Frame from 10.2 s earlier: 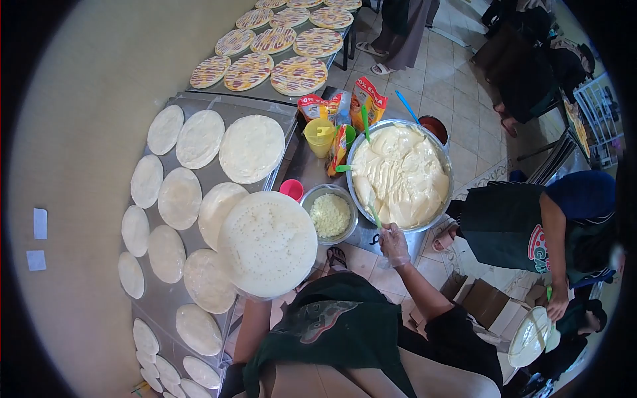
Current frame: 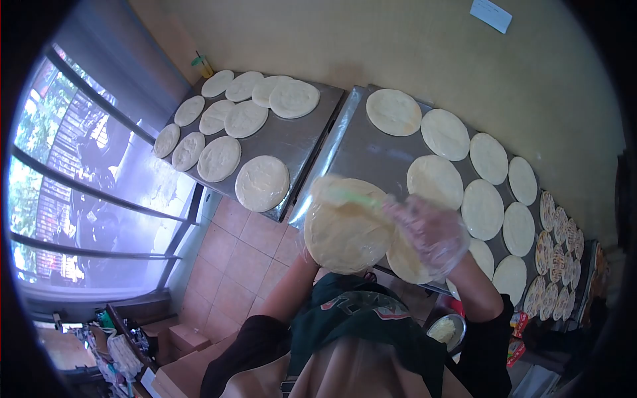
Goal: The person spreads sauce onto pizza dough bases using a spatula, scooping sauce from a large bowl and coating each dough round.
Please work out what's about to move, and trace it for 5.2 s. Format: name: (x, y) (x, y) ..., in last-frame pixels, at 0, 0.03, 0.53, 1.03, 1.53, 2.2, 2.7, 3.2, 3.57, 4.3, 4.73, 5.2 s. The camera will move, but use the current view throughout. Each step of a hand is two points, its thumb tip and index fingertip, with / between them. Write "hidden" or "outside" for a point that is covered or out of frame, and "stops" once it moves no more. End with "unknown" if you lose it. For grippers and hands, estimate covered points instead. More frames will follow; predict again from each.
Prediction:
light green spatula: (366, 201) (356, 209) (396, 219) (376, 231) (391, 200) (398, 214) (397, 203) (405, 196) (390, 223) (450, 198) (455, 214) (452, 214)
round pizza dough base: (347, 226) (348, 226) hidden hidden hidden hidden hidden hidden hidden (366, 157) (382, 151) (378, 157)
right hand: (410, 219)/(393, 200) (403, 223)/(385, 206) (426, 251)/(425, 238) (413, 258)/(407, 246) (412, 236)/(411, 220) (414, 252)/(416, 238) (412, 237)/(414, 222) (428, 232)/(420, 224) (412, 254)/(414, 239) (449, 240)/(453, 227) (452, 254)/(456, 243) (447, 256)/(452, 246)

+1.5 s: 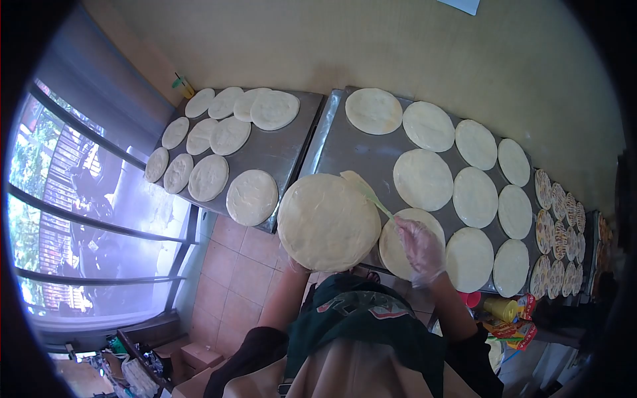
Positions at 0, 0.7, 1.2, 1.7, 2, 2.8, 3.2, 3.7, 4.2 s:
light green spatula: (376, 201) (384, 214) (383, 203) (389, 195) (377, 224) (436, 191) (444, 206) (441, 207) (499, 287)
round pizza dough base: hidden hidden hidden hidden hidden (348, 161) (364, 151) (362, 159) (362, 159)
right hand: (401, 234)/(399, 218) (405, 251)/(406, 236) (402, 235)/(402, 219) (418, 229)/(408, 221) (403, 252)/(403, 238) (440, 234)/(443, 220) (446, 248)/(449, 236) (440, 250)/(444, 239) (473, 307)/(476, 300)

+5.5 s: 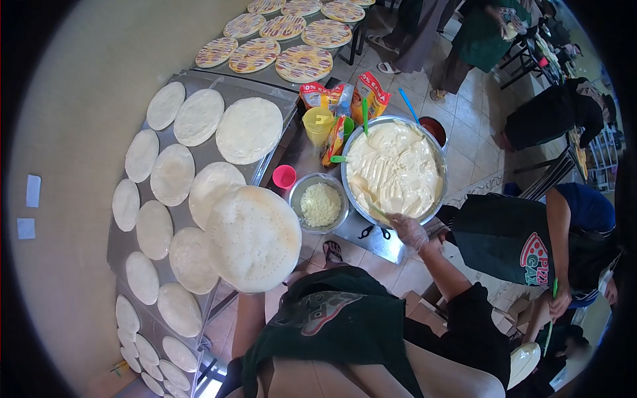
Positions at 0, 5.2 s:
light green spatula: (379, 212) (143, 281)
right hand: (390, 222)/(387, 216) (162, 273)/(148, 277)

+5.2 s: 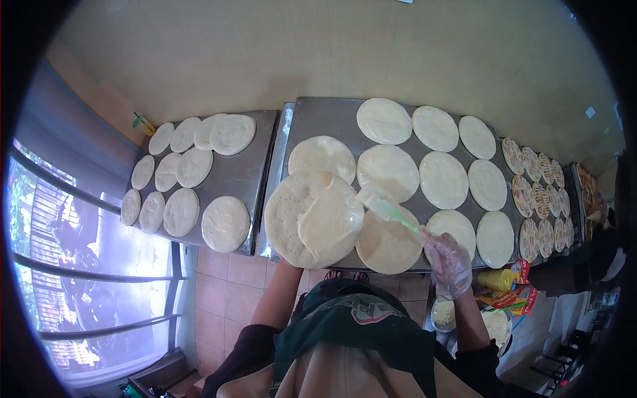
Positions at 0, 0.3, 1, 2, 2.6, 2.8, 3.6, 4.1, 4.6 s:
light green spatula: (396, 215) (414, 203) (387, 201) (377, 202) (368, 213) (379, 206) (384, 222) (387, 202) (370, 226)
round pizza dough base: hidden (322, 215) (321, 223) (316, 229) (319, 232) hidden hidden hidden hidden
right hand: (429, 247)/(423, 233) (436, 236)/(429, 220) (412, 234)/(407, 225) (404, 228)/(399, 216) (393, 236)/(389, 224) (408, 233)/(401, 223) (415, 248)/(409, 237) (422, 231)/(416, 220) (410, 246)/(403, 232)

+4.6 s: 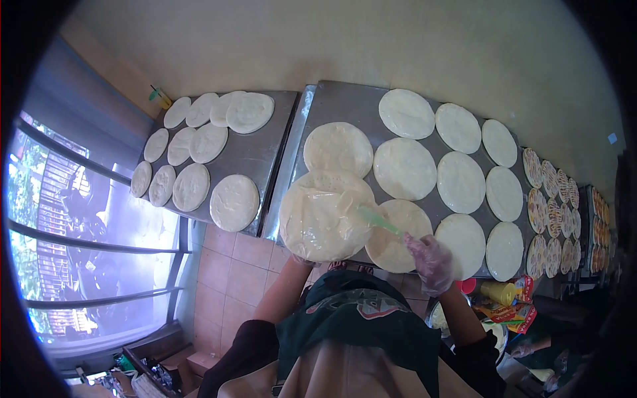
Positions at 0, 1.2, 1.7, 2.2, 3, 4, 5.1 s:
light green spatula: (381, 222) (371, 222) (347, 227) (365, 192) (342, 192) (341, 237) (343, 193)
right hand: (420, 247)/(415, 232) (410, 250)/(395, 235) (398, 248)/(385, 236) (398, 228)/(396, 213) (386, 205)/(375, 192) (387, 243)/(376, 233) (391, 209)/(381, 197)

